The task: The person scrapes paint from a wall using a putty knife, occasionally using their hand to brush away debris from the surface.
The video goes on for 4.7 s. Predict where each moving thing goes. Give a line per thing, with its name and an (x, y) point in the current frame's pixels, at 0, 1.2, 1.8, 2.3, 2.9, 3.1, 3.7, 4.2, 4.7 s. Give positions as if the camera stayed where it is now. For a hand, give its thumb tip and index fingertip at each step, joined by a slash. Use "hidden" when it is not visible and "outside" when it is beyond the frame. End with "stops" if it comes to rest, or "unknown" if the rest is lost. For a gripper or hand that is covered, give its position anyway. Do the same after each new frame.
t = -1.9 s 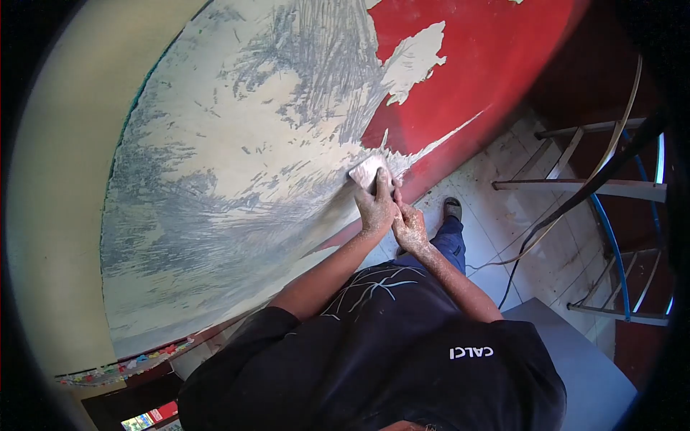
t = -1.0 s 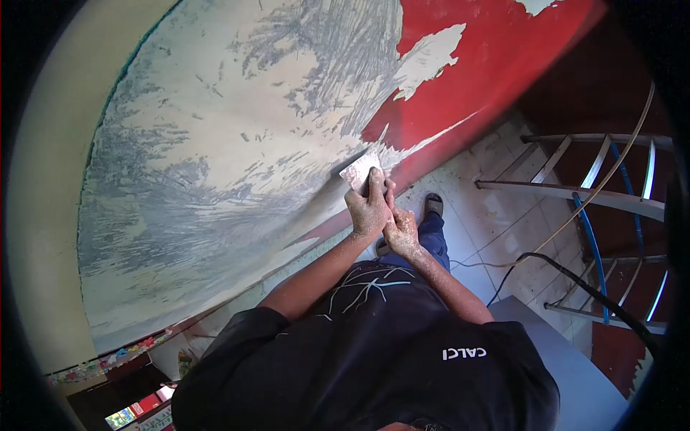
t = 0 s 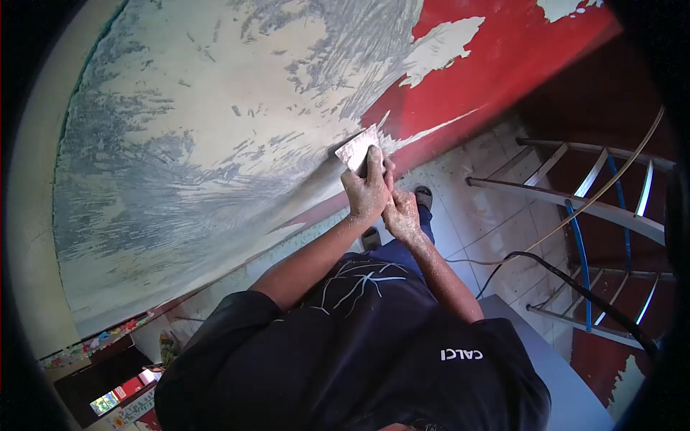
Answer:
metal putty knife: (362, 154) (370, 147) (371, 127) (376, 117) (386, 122) (383, 119) (395, 104) (391, 113) (390, 240)
left hand: (377, 153)/(387, 168) (388, 133)/(397, 140) (392, 113)/(404, 119) (399, 115)/(407, 124) (401, 117)/(414, 131) (402, 111)/(414, 124) (417, 104)/(424, 119) (411, 108)/(421, 120) (397, 237)/(404, 239)
right hand: (380, 198)/(378, 201) (388, 178)/(386, 188) (395, 163)/(394, 178) (397, 167)/(397, 187) (404, 169)/(398, 194) (402, 164)/(395, 186) (415, 161)/(402, 189) (413, 167)/(402, 192) (400, 268)/(399, 272)

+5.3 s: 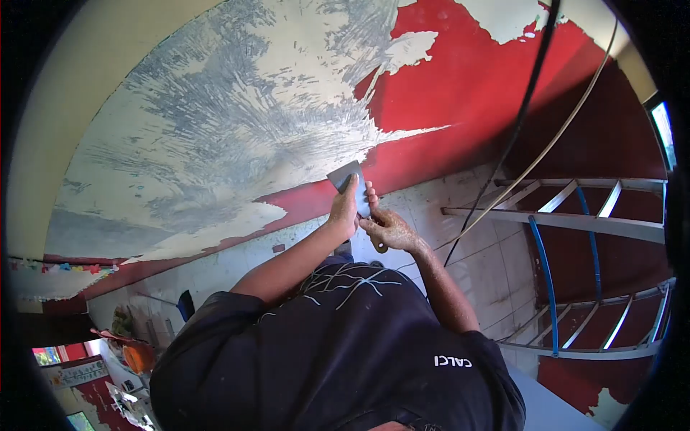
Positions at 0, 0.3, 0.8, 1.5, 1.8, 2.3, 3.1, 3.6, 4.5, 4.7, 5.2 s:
metal putty knife: (354, 187) (371, 227) (407, 243) (390, 113) (376, 86) (374, 90) (397, 246) (388, 261) (297, 266) (287, 239) (329, 207)
left hand: (354, 175)/(368, 186) (355, 197)/(370, 203) (392, 216)/(394, 219) (400, 115)/(405, 119) (392, 85)/(395, 90) (389, 90)/(394, 95) (293, 262)/(289, 260) (334, 253)/(331, 249) (277, 232)/(276, 236) (291, 224)/(299, 230) (316, 192)/(326, 203)
right hand: (362, 225)/(372, 230) (379, 258)/(378, 258) (407, 270)/(419, 256) (398, 164)/(416, 134) (385, 130)/(386, 112) (383, 135)/(385, 114) (404, 264)/(404, 250) (383, 275)/(385, 255) (293, 284)/(297, 253) (285, 260)/(288, 226) (324, 227)/(329, 192)

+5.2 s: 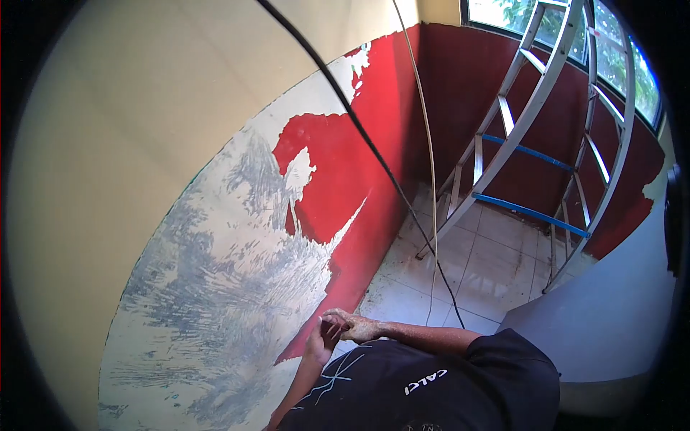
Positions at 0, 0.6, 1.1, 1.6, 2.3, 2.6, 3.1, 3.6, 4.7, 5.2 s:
metal putty knife: (333, 321) (324, 279) (307, 273) (297, 257) (303, 262) (300, 261) (296, 259) (292, 252) stops
left hand: (316, 319)/(329, 320) (300, 271)/(320, 263) (310, 264)/(320, 265) (299, 248)/(310, 253) (303, 253)/(317, 259) (300, 250)/(313, 258) (299, 248)/(309, 257) (296, 242)/(307, 251) stops
right hand: (341, 336)/(324, 311) (338, 295)/(337, 280) (323, 294)/(325, 307) (317, 273)/(321, 287) (323, 274)/(327, 286) (319, 278)/(320, 286) (315, 271)/(318, 286) (311, 268)/(315, 280) (314, 265)/(320, 284) (314, 264)/(323, 281)

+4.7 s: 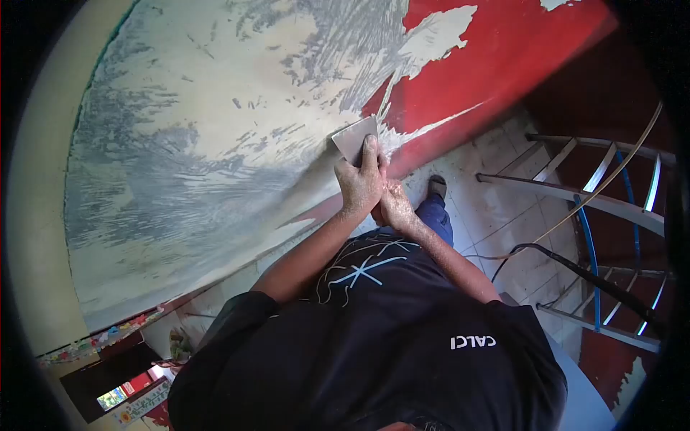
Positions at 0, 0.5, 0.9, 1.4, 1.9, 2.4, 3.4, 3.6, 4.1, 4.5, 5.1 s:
metal putty knife: (359, 145) (362, 141) (362, 140) (365, 138) (365, 136) (369, 129) (364, 144) (361, 153) stops
left hand: (374, 140)/(379, 155) (376, 135)/(382, 148) (375, 128)/(386, 148) (381, 127)/(388, 136) (385, 123)/(388, 126) (382, 121)/(394, 139) (376, 134)/(389, 152) (374, 144)/(387, 164) (366, 142)/(381, 163) (372, 146)/(382, 165) (369, 136)/(381, 151)
right hand: (377, 176)/(371, 203) (378, 175)/(376, 200) (381, 169)/(380, 198) (383, 165)/(378, 193) (384, 162)/(380, 196) (388, 164)/(386, 202) (384, 177)/(381, 206) (381, 184)/(380, 205) (375, 184)/(376, 199) (378, 186)/(379, 198) (374, 178)/(373, 196)

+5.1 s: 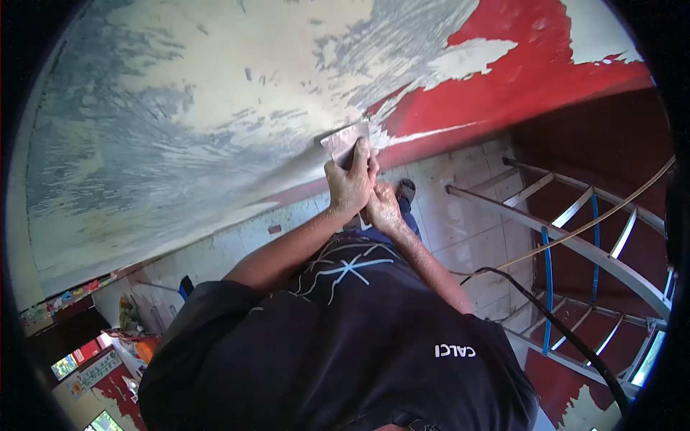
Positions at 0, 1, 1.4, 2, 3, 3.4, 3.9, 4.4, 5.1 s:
metal putty knife: (349, 149) (358, 144) (350, 152) (359, 132) (370, 131) (374, 123) (377, 117) (377, 114) (397, 104)
left hand: (368, 136)/(375, 154) (374, 135)/(384, 156) (367, 140)/(375, 161) (377, 126)/(384, 150) (389, 117)/(397, 134) (394, 119)/(401, 134) (398, 117)/(401, 131) (403, 113)/(405, 123) (420, 105)/(427, 128)
right hand: (360, 178)/(355, 195) (371, 179)/(362, 203) (363, 182)/(359, 200) (369, 172)/(362, 197) (377, 163)/(370, 192) (383, 162)/(372, 190) (384, 159)/(372, 188) (392, 156)/(380, 187) (403, 156)/(388, 187)

